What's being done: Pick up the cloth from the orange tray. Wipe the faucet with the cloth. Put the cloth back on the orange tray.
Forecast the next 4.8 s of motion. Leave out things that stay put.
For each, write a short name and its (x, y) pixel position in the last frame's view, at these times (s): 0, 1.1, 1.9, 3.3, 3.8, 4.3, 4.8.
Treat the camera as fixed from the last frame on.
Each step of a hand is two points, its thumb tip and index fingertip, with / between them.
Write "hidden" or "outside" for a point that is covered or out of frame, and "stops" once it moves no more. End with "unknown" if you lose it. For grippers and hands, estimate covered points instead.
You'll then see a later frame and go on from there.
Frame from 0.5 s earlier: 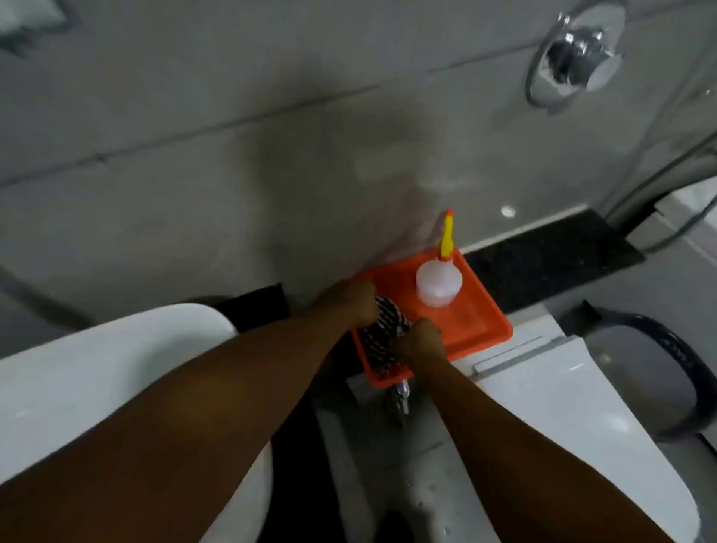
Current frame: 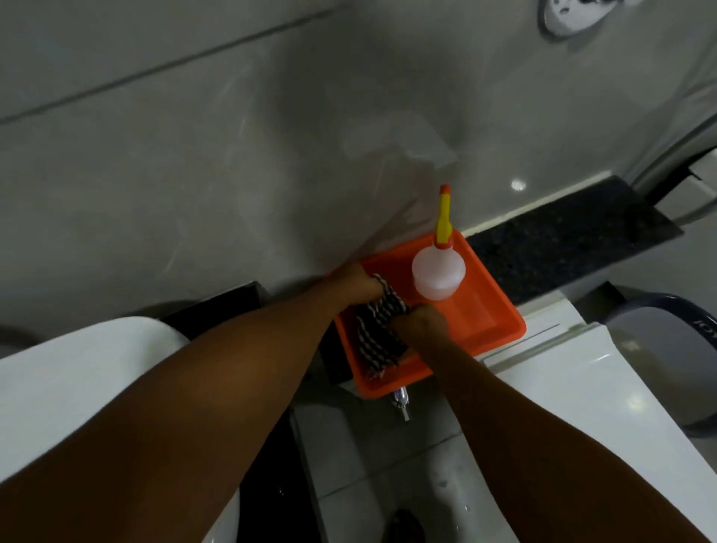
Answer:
black and white checkered cloth: (380, 328) outside outside outside outside outside (188, 299)
left hand: (378, 292)/(368, 288) outside outside outside outside outside (152, 281)/(171, 272)
right hand: (388, 320)/(396, 324) outside outside outside outside outside (177, 301)/(201, 270)

